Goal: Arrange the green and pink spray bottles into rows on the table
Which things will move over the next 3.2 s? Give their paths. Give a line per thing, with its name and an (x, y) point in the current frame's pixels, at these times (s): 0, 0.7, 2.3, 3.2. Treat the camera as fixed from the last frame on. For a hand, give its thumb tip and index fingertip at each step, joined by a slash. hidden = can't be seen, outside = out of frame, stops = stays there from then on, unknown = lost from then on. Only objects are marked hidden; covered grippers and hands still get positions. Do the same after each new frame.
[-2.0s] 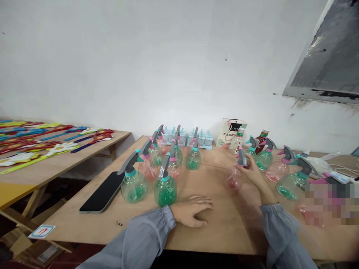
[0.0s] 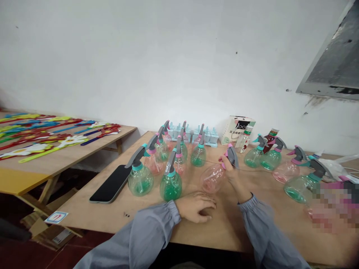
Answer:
pink spray bottle: (217, 175) (203, 169) (197, 167) (197, 167)
green spray bottle with teal collar: (254, 154) (254, 154) (225, 180) (219, 179)
right hand: (219, 153)/(217, 153) (193, 157)/(206, 145) (228, 162)/(224, 163) (229, 155)/(225, 158)

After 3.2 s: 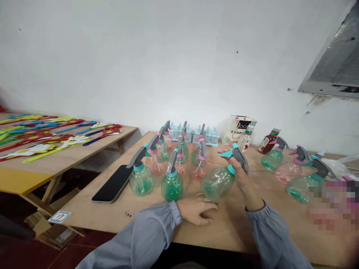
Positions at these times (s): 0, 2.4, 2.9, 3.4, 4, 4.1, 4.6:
green spray bottle with teal collar: (221, 179) (203, 189) stops
pink spray bottle: (329, 208) hidden (251, 194) (235, 179) stops
left hand: (211, 226)/(219, 211) (178, 177)/(166, 163) (178, 178)/(168, 164) (178, 180)/(174, 169) (178, 180)/(177, 172) stops

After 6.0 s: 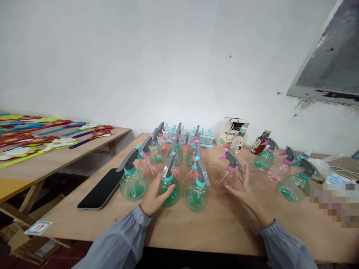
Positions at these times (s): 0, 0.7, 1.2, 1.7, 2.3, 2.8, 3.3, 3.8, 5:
pink spray bottle: (227, 176) (215, 145) stops
green spray bottle with teal collar: (295, 184) (295, 184) (295, 184) (274, 183) (252, 182) (226, 175) (226, 176) (224, 178) (224, 168)
right hand: (224, 183)/(241, 163) (207, 147)/(219, 145) (228, 154)/(234, 151) unknown

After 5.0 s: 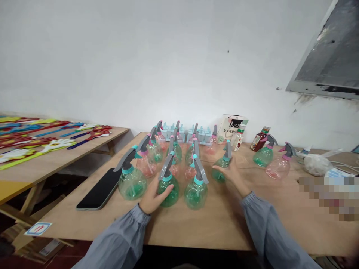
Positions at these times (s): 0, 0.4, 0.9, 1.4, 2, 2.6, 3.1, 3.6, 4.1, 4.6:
green spray bottle with teal collar: (222, 166) (212, 152) stops
pink spray bottle: (279, 164) (279, 164) (279, 164) (261, 171) (232, 182) (229, 181) (233, 183) (232, 179) (221, 172) (218, 169)
right hand: (213, 165)/(225, 157) (204, 150)/(217, 146) (264, 147)/(275, 147) unknown

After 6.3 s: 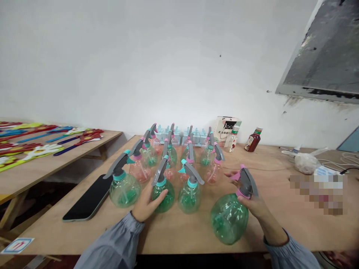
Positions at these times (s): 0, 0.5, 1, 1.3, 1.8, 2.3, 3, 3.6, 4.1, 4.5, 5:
green spray bottle with pink collar: (232, 212) (226, 213) (223, 212) (224, 211) (246, 206) (246, 232) (230, 220) (232, 224) (228, 212) (227, 205) (250, 174)
right hand: (234, 193)/(231, 176) (239, 188)/(225, 178) (234, 186)/(223, 171) (234, 187)/(226, 168) (244, 191)/(244, 176) (252, 191)/(238, 178) (239, 184)/(229, 173) (237, 189)/(224, 172) unknown

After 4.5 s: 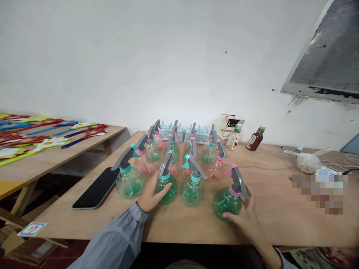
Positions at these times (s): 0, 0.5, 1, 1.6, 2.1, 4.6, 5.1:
pink spray bottle: (217, 166) (217, 166) (217, 166) (215, 166) (227, 176) hidden hidden
green spray bottle with pink collar: (228, 200) (252, 172) (265, 156) stops

